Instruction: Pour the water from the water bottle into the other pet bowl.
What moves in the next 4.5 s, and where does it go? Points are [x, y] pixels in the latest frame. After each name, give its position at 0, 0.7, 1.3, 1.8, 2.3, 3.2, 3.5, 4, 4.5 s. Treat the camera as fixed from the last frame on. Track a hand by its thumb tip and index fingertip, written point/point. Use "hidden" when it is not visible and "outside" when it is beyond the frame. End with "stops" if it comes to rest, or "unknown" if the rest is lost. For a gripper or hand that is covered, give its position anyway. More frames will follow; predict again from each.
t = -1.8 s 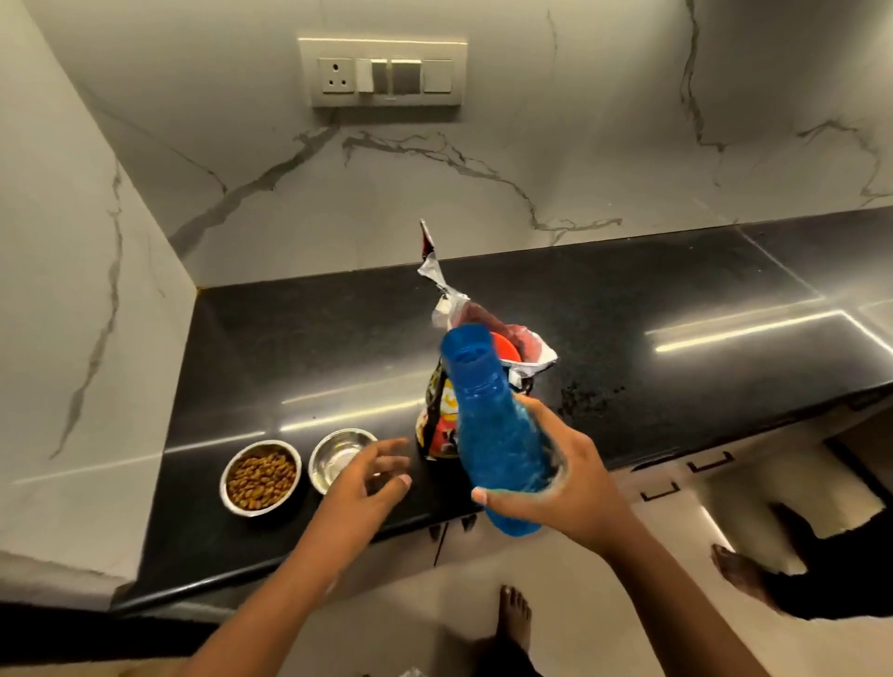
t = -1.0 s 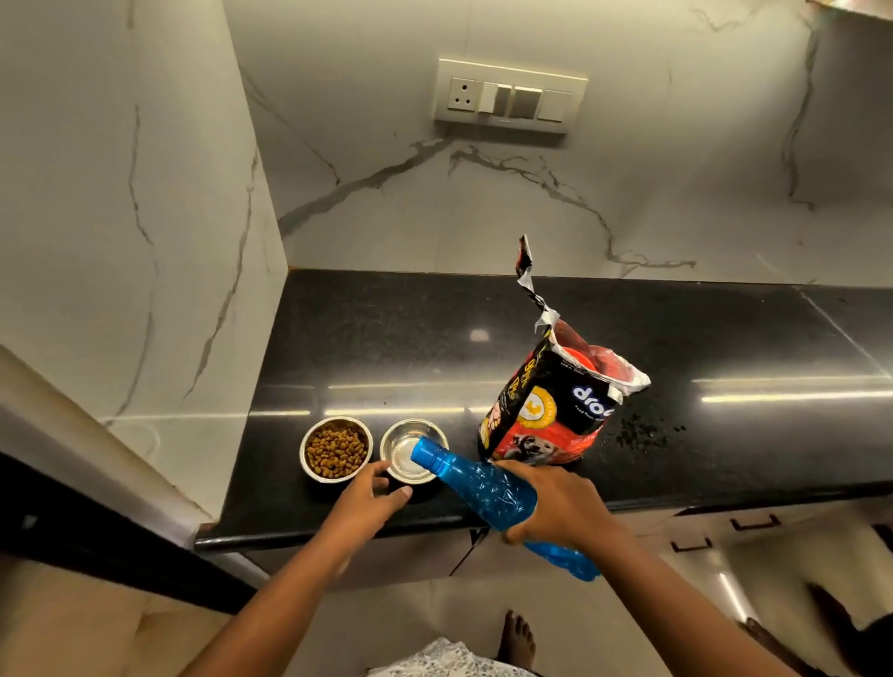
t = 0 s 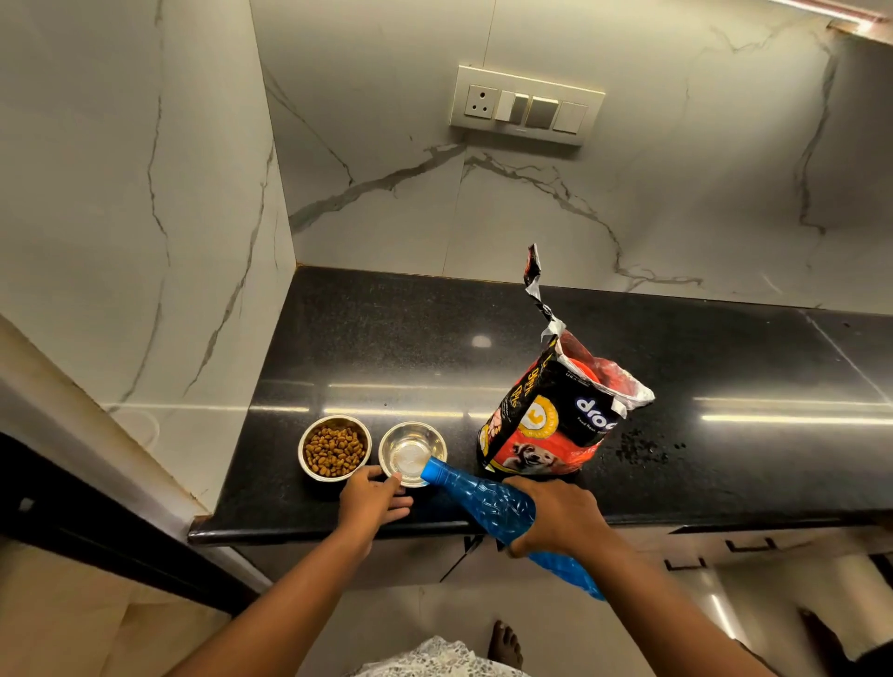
blue plastic water bottle: [511, 519] [508, 516] [511, 521] [513, 521] [515, 519] [514, 515] [515, 517] [514, 513] [595, 513]
left hand: [397, 479]/[387, 473] [388, 487]/[382, 480] [387, 486]/[381, 479] [387, 486]/[381, 479] [387, 486]/[382, 479] [386, 486]/[381, 479] [387, 487]/[381, 481] [388, 503]/[391, 503] [488, 500]/[493, 492]
right hand: [505, 548]/[504, 472] [506, 546]/[505, 470] [508, 550]/[505, 476] [510, 550]/[507, 479] [510, 549]/[509, 476] [511, 547]/[509, 475] [511, 548]/[510, 476] [514, 550]/[517, 471] [566, 549]/[591, 482]

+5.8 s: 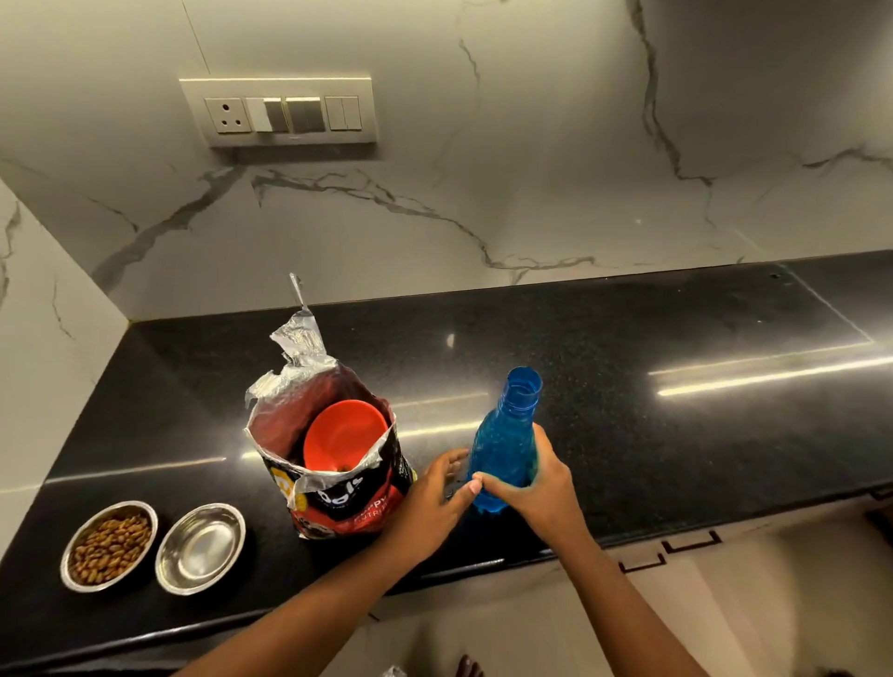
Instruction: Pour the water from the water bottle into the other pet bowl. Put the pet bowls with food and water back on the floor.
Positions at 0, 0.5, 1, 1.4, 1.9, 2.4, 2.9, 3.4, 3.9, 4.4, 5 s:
steel bowl of kibble: [109, 546] [109, 546] [109, 546] [109, 546] [110, 545] [130, 542] [74, 573] outside outside outside outside
steel water bowl: [201, 549] [201, 549] [201, 549] [201, 549] [202, 547] [200, 547] [189, 542] [92, 619] outside outside outside
left hand: [479, 483]/[469, 451] [461, 477]/[455, 452] [374, 575]/[386, 561] [209, 583]/[224, 574] [58, 578]/[45, 569] [68, 582]/[74, 562] [16, 627]/[9, 605] outside outside outside outside
right hand: [476, 480]/[508, 428] [483, 510]/[521, 493] [387, 572]/[405, 560] [263, 592]/[283, 570] [208, 569]/[238, 528] [211, 577]/[224, 537] [205, 558]/[213, 521] [115, 629]/[108, 592] outside outside outside

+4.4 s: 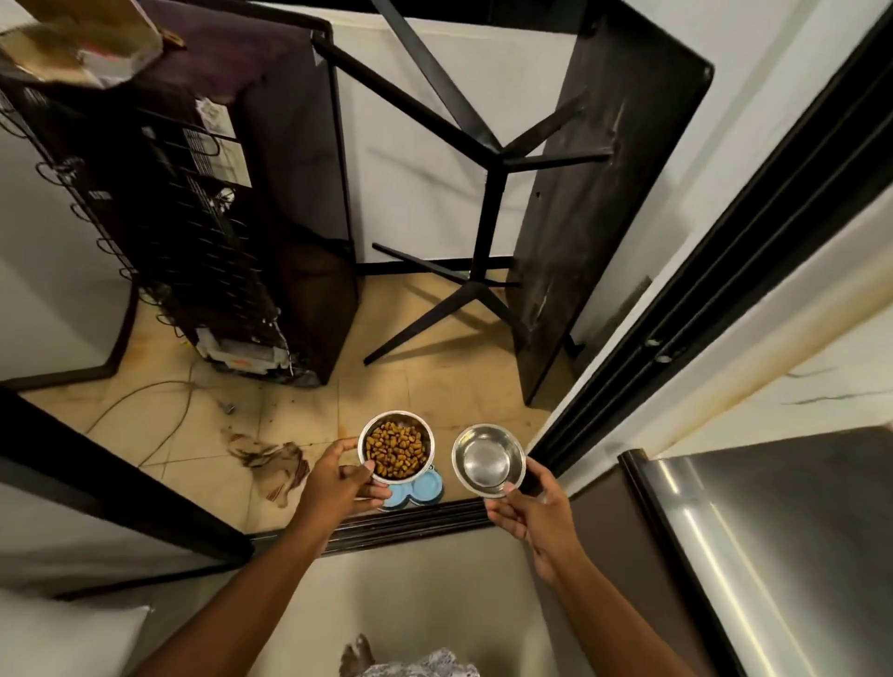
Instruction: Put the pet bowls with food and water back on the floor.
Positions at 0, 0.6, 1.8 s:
steel bowl of kibble: [396, 447] [378, 441] [386, 491]
steel water bowl: [488, 459] [452, 446] [426, 485]
left hand: [367, 465]/[364, 447] [362, 451]/[358, 438] [382, 495]/[376, 490]
right hand: [500, 484]/[514, 461] [464, 456]/[476, 442] [436, 488]/[438, 478]

